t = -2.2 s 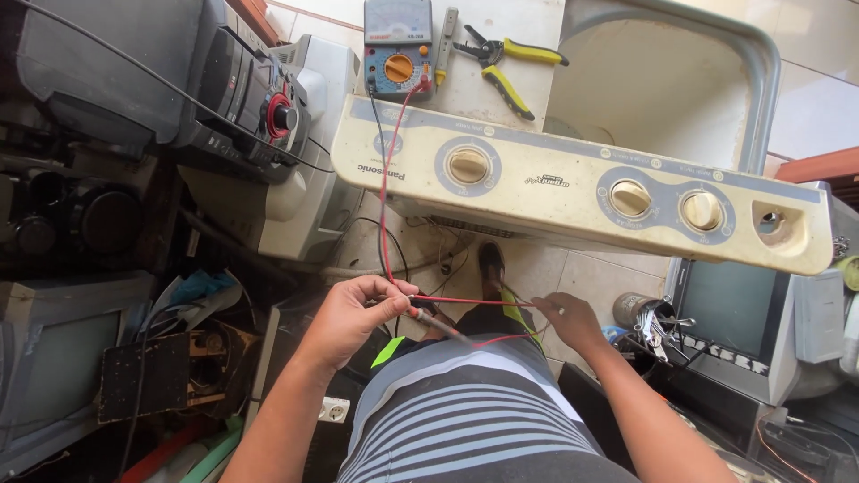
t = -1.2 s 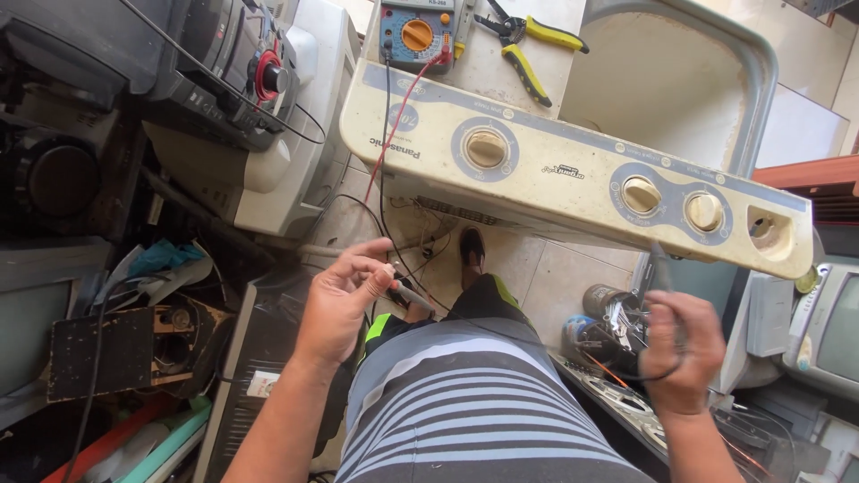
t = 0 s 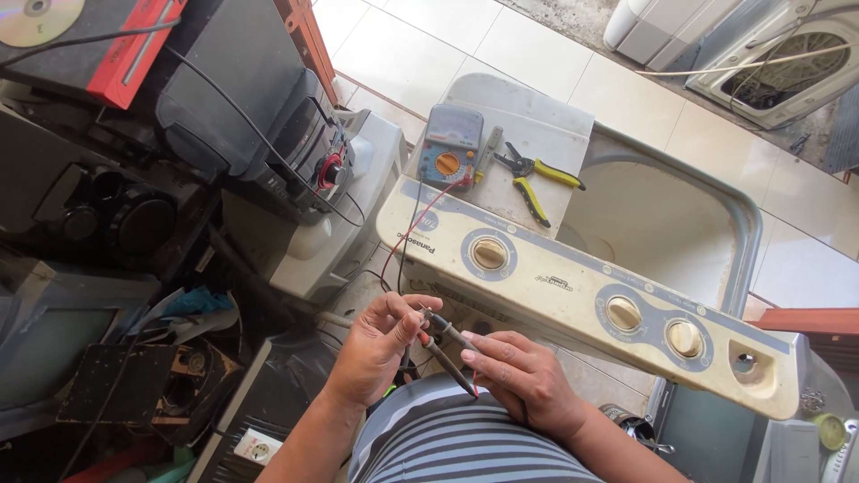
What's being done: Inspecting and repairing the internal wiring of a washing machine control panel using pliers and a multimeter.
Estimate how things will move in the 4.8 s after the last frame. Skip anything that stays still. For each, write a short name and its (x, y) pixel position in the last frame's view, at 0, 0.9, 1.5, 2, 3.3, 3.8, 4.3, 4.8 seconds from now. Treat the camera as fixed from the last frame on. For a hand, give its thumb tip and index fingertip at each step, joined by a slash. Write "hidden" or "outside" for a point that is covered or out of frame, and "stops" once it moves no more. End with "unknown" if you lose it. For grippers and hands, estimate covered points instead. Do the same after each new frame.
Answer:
red-lead test probe: (447, 362) (451, 362) (440, 370) (441, 375) (437, 373) (437, 375) (438, 381) (439, 384)
black-lead test probe: (454, 334) (462, 330) (448, 335) (448, 342) (446, 339) (444, 341) (444, 345) (444, 351)
grey power plug with cord: (411, 322) (421, 317) (403, 330) (403, 336) (401, 333) (401, 336) (400, 340) (401, 343)
left hand: (416, 317)/(410, 327) (427, 322)/(421, 330) (411, 332)/(405, 339) (409, 338)/(404, 345) (408, 335)/(403, 343) (408, 337)/(403, 346) (408, 342)/(402, 350) (407, 345)/(401, 353)
right hand: (480, 378)/(465, 356) (494, 260)/(493, 244) (512, 246)/(490, 256) (488, 252)/(495, 251) (485, 254)/(496, 255) (506, 249)/(490, 260) (487, 254)/(486, 249) (506, 245)/(488, 260)

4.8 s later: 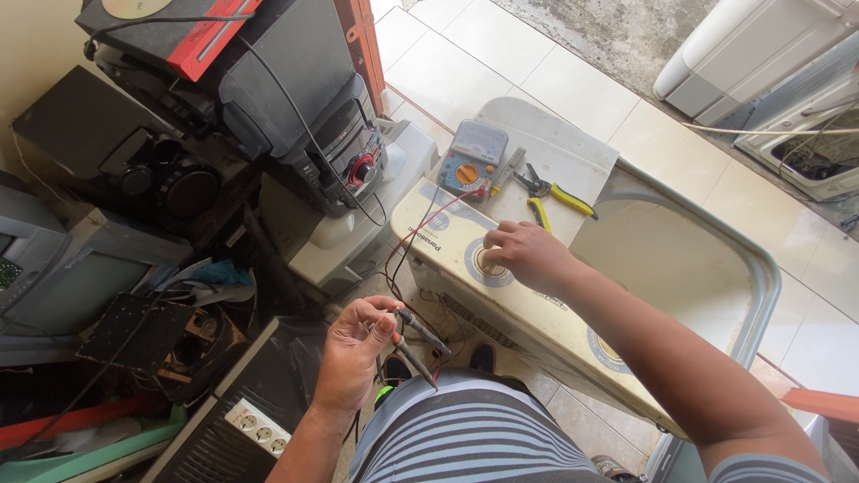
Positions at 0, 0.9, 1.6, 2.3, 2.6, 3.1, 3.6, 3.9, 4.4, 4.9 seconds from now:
blue analog multimeter: (472, 160) (472, 160) (447, 126) (274, 264) (291, 249) (304, 259) stops
red-lead test probe: (415, 362) (523, 326) (533, 355) (429, 332) (409, 322) (386, 270) (375, 333) (397, 338) (337, 274) (257, 210)
black-lead test probe: (425, 333) (512, 328) (524, 353) (422, 337) (403, 327) (375, 274) (370, 333) (393, 333) (334, 271) (252, 209)
grey power plug with cord: (387, 318) (502, 311) (511, 338) (421, 325) (402, 320) (383, 259) (276, 285) (225, 298) (186, 353) (185, 369)
left hand: (392, 321)/(385, 327) (487, 213)/(460, 185) (468, 152)/(412, 114) (297, 259)/(258, 280) (313, 247)/(271, 262) (329, 250)/(336, 258) (291, 312)/(298, 319) (222, 331)/(228, 330) (195, 382)/(197, 381) (195, 404)/(191, 401)
right hand: (507, 255)/(488, 266) (500, 338)/(487, 336) (514, 361)/(501, 357) (411, 338)/(412, 341) (392, 328)/(393, 331) (366, 272)/(367, 276) (361, 326)/(368, 331) (384, 325)/(395, 330) (322, 261)/(333, 268) (247, 216)/(250, 209)

